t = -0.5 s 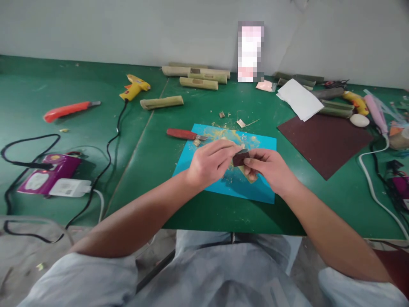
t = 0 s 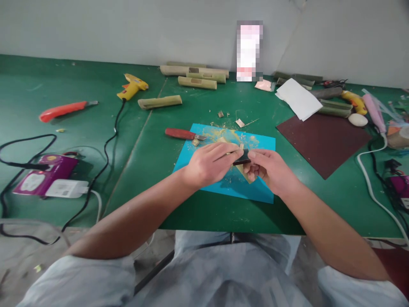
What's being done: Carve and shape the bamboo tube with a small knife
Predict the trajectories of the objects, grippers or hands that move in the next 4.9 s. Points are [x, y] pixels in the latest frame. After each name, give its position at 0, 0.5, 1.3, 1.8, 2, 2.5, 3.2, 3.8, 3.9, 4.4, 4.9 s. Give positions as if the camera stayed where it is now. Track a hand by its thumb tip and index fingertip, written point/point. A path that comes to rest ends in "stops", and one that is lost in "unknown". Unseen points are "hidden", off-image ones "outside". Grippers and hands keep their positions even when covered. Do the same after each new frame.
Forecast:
small folded sandpaper piece: [242, 157] [243, 155] [241, 155] [241, 157] [241, 159] [242, 166] [243, 165] [242, 164] [242, 160] [241, 165] [239, 170]
left hand: [232, 159]/[243, 157] [240, 157]/[239, 154] [242, 159]/[233, 164] [241, 161]/[229, 166] [241, 162]/[228, 168] [243, 167]/[232, 173] [240, 164]/[232, 173] [237, 162]/[222, 174] [235, 159]/[222, 172] [238, 161]/[227, 171] [239, 163]/[229, 172]
right hand: [247, 152]/[247, 164] [244, 156]/[248, 165] [244, 155]/[246, 166] [244, 157]/[247, 167] [243, 159]/[247, 168] [243, 162]/[254, 167] [243, 163]/[250, 167] [242, 161]/[251, 167] [240, 165]/[250, 169] [237, 173]/[253, 176] [235, 177]/[252, 178]

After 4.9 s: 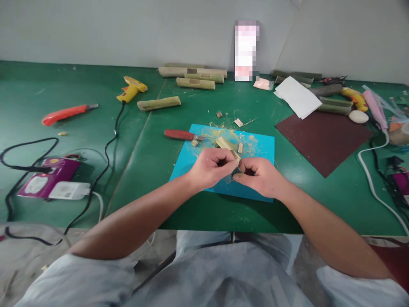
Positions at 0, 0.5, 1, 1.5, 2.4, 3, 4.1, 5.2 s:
small folded sandpaper piece: [237, 170] [240, 155] [242, 155] [239, 152] [239, 154] [237, 155] [235, 160] [213, 133]
small torn sandpaper scrap: hidden hidden hidden hidden hidden hidden [243, 161] [289, 133]
left hand: [237, 162]/[227, 172] [243, 164]/[243, 151] [240, 158]/[241, 153] [230, 147]/[232, 144] [240, 158]/[239, 151] [233, 148]/[237, 150] [238, 152]/[238, 158] [214, 133]/[216, 133]
right hand: [233, 176]/[250, 177] [243, 159]/[252, 166] [244, 158]/[248, 163] [249, 156]/[250, 161] [247, 155]/[251, 161] [246, 156]/[250, 162] [240, 152]/[244, 164] [276, 135]/[281, 129]

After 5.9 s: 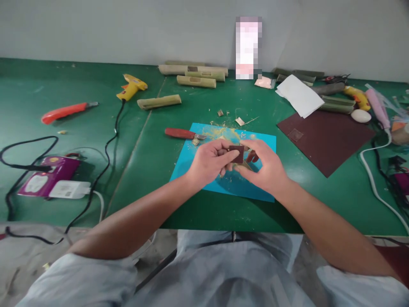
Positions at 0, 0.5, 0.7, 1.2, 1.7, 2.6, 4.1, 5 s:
notched bamboo tube: [239, 163] [239, 163] [239, 163] [239, 163] [239, 163] [239, 163] [235, 155] [238, 154]
small folded sandpaper piece: [236, 154] [236, 154] [238, 154] [240, 153] [240, 155] [241, 156] [220, 136] [221, 138]
left hand: [237, 152]/[234, 154] [238, 152]/[231, 162] [238, 153]/[237, 148] [236, 152]/[234, 159] [239, 157]/[239, 152] [238, 157]/[238, 158] [219, 138]/[218, 137] [223, 142]/[225, 137]
right hand: [236, 168]/[240, 145] [242, 163]/[238, 145] [243, 161]/[240, 150] [241, 161]/[242, 158] [241, 161]/[241, 156] [243, 159]/[246, 166] [239, 167]/[246, 155] [245, 167]/[248, 164]

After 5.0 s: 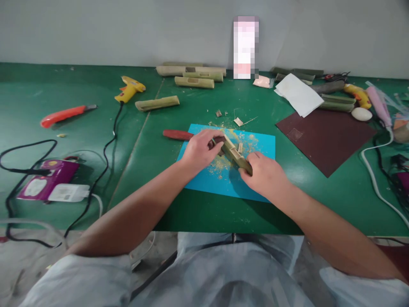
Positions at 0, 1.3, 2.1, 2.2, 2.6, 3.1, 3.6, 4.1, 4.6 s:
small folded sandpaper piece: [219, 139] [226, 145] [223, 139] [229, 150] [230, 151] [223, 141] [229, 150] [226, 151] [218, 139]
left hand: [221, 143]/[224, 138] [225, 144]/[228, 145] [226, 144]/[229, 146] [227, 145]/[230, 146] [228, 145]/[230, 146] [226, 145]/[228, 147] [227, 146]/[229, 148] [228, 145]/[228, 148] [218, 138]/[220, 141]

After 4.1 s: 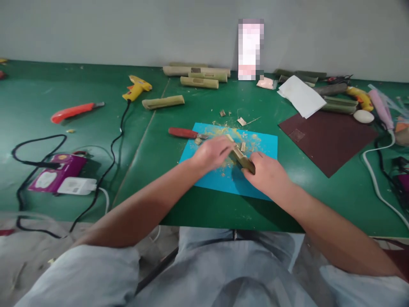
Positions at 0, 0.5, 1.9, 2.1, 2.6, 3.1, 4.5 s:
small folded sandpaper piece: [230, 148] [223, 137] [228, 141] [227, 139] [232, 149] [229, 143] [228, 141]
left hand: [232, 143]/[232, 146] [222, 136]/[224, 139] [231, 144]/[232, 148] [231, 145]/[232, 147] [230, 144]/[232, 146] stops

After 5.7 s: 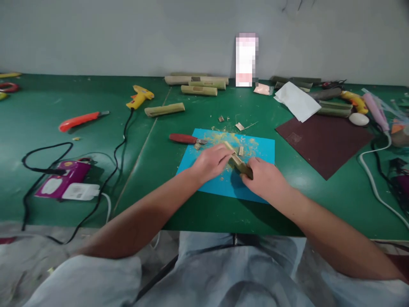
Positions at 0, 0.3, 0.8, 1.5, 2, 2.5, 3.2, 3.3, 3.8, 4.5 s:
small folded sandpaper piece: [231, 155] [228, 147] [225, 144] [231, 150] [228, 149] [226, 143] [231, 154] [227, 143] [226, 143] [231, 150]

